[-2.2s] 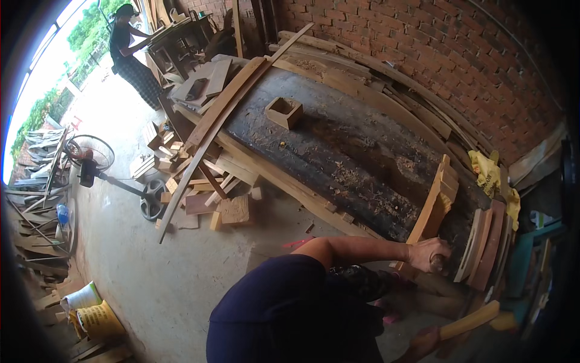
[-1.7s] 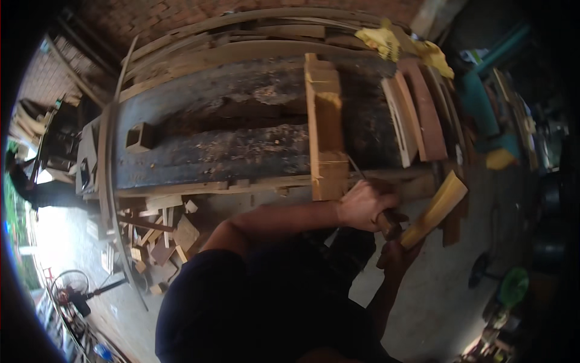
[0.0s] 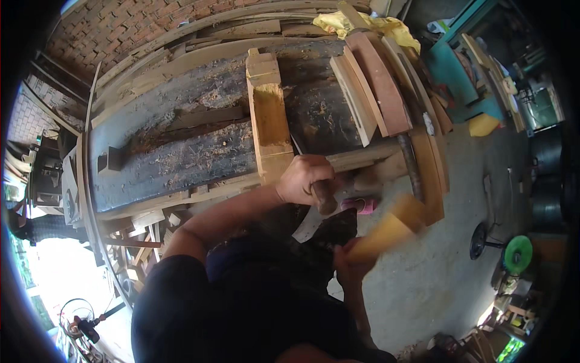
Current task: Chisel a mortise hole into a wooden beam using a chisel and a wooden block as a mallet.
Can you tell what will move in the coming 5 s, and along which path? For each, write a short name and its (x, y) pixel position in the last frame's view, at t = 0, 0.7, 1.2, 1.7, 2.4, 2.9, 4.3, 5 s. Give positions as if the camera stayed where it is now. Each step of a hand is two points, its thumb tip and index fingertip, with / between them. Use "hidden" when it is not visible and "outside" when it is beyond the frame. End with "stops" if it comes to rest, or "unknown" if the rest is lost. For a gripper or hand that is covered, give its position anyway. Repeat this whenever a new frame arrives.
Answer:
wooden-handled steel chisel: (310, 175) (318, 179) (317, 171) (306, 163) (305, 147) (299, 143) (304, 130) (274, 65)
tapered wooden block mallet: (385, 233) (369, 271) (367, 216) (370, 204) (360, 212) (392, 239) (376, 177) (383, 50)
left hand: (336, 194)/(327, 185) (340, 193)/(329, 188) (341, 188)/(330, 181) (333, 180)/(317, 173) (333, 157)/(316, 154) (325, 164)/(313, 149) (321, 134)/(314, 133) (300, 53)/(293, 51)
right hand: (336, 247)/(349, 240) (331, 254)/(346, 250) (332, 244)/(355, 230) (331, 236)/(347, 229) (322, 239)/(344, 233) (321, 227)/(337, 223) (336, 209)/(361, 195) (330, 100)/(378, 58)

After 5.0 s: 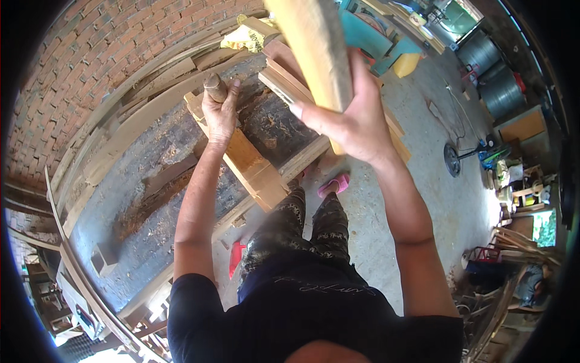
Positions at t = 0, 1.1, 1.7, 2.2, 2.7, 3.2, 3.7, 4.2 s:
wooden-handled steel chisel: (219, 103) (237, 82) (266, 145) (267, 155) (274, 130) (282, 139) (252, 106) (221, 127)
tapered wooden block mallet: (317, 59) (274, 60) (431, 168) (399, 201) (358, 153) (369, 164) (332, 170) (313, 165)
left hand: (237, 82)/(230, 84) (254, 69)/(250, 67) (285, 139)/(274, 141) (290, 155)/(280, 154) (299, 128)/(288, 129) (301, 136)/(291, 134) (268, 107)/(260, 101) (238, 128)/(239, 123)
right hand: (294, 112)/(314, 66) (296, 106)/(298, 73) (340, 206)/(358, 175) (331, 209)/(336, 199) (331, 202)/(343, 178) (344, 204)/(355, 184) (322, 205)/(333, 187) (310, 203)/(324, 182)

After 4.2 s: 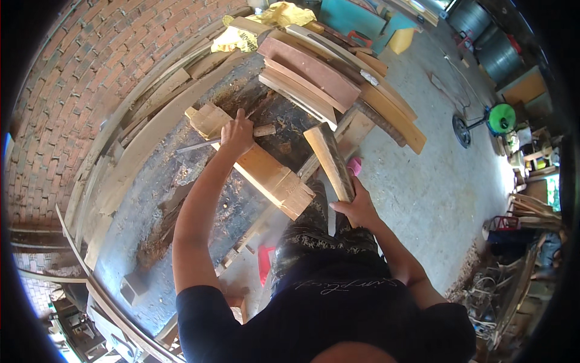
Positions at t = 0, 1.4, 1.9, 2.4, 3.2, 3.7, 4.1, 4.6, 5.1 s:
wooden-handled steel chisel: (228, 139) (292, 162) (293, 164) (283, 165) (290, 162) (281, 159) (289, 164) (305, 174) (301, 176)
tapered wooden block mallet: (331, 164) (370, 177) (382, 190) (335, 180) (413, 165) (427, 151) (375, 164) (466, 218) (355, 182)
left hand: (246, 137)/(246, 131) (324, 157)/(311, 156) (316, 156)/(301, 163) (314, 157)/(300, 164) (318, 153)/(302, 158) (303, 146)/(293, 157) (315, 154)/(305, 162) (335, 159)/(320, 169) (326, 165)/(315, 178)
right hand: (333, 204)/(344, 180) (356, 214)/(365, 201) (352, 217)/(359, 209) (342, 217)/(352, 198) (369, 211)/(388, 189) (361, 201)/(372, 182) (355, 206)/(365, 185) (390, 232)/(397, 218) (355, 221)/(364, 206)

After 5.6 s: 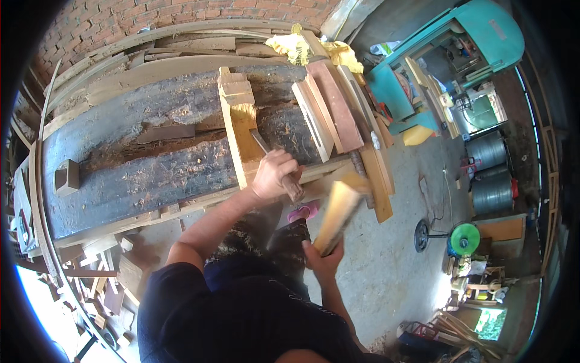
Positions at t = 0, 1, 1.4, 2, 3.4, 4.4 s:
wooden-handled steel chisel: (276, 166) (308, 145) (295, 163) (294, 180) (284, 170) (281, 175)
tapered wooden block mallet: (338, 214) (385, 226) (419, 223) (341, 207) (334, 200) (354, 203)
left hand: (301, 170)/(292, 172) (344, 155)/(334, 136) (325, 164)/(310, 162) (322, 178)/(306, 181) (313, 162)/(298, 166) (306, 173)/(294, 175)
right hand: (305, 242)/(323, 230) (367, 249)/(363, 229) (364, 248)/(385, 231) (317, 239)/(337, 227) (304, 237)/(323, 225) (318, 232)/(335, 220)

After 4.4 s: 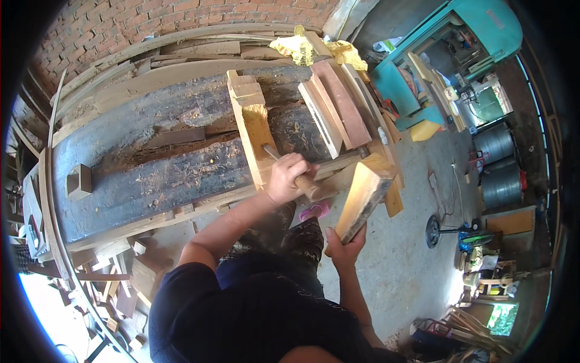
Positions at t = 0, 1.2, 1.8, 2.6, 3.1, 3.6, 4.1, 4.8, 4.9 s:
wooden-handled steel chisel: (292, 172) (303, 163) (255, 75) (237, 95) (249, 80) (252, 86) (252, 80) (242, 83) (245, 81)
tapered wooden block mallet: (363, 199) (363, 219) (332, 157) (285, 31) (291, 2) (280, 8) outside (291, 75) (304, 75)
left hand: (316, 170)/(305, 172) (324, 163)/(315, 160) (279, 68)/(268, 78) (254, 85)/(251, 83) (266, 75)/(262, 74) (269, 83)/(268, 80) (271, 79)/(261, 84) (259, 83)/(256, 86) (262, 76)/(258, 82)
right hand: (329, 228)/(346, 216) (338, 247)/(352, 239) (337, 192)/(345, 177) (301, 69)/(316, 62) (300, 35)/(316, 32) (294, 52)/(313, 41) (326, 17)/(340, 19) (307, 102)/(316, 96) (316, 101)/(326, 97)

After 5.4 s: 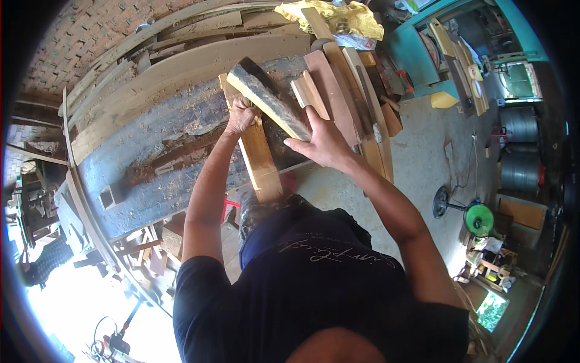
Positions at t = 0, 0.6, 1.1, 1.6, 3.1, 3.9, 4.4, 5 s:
wooden-handled steel chisel: (245, 109) (245, 113) (251, 109) (258, 104) (253, 99) (267, 108) (287, 124) (288, 116)
tapered wooden block mallet: (269, 102) (271, 85) (297, 58) (297, 47) (283, 79) (362, 52) (410, 93) (334, 105)
left hand: (264, 99)/(263, 103) (258, 105)/(262, 100) (246, 98)/(240, 87) (271, 103)/(271, 105) (272, 91)/(272, 96) (286, 105)/(282, 98) (300, 125)/(296, 119) (299, 118)/(296, 112)
right hand: (289, 139)/(303, 112) (284, 126)/(298, 103) (296, 117)/(318, 95) (295, 110)/(316, 91) (295, 113)/(313, 95) (337, 114)/(355, 84) (364, 139)/(384, 100) (334, 144)/(347, 109)

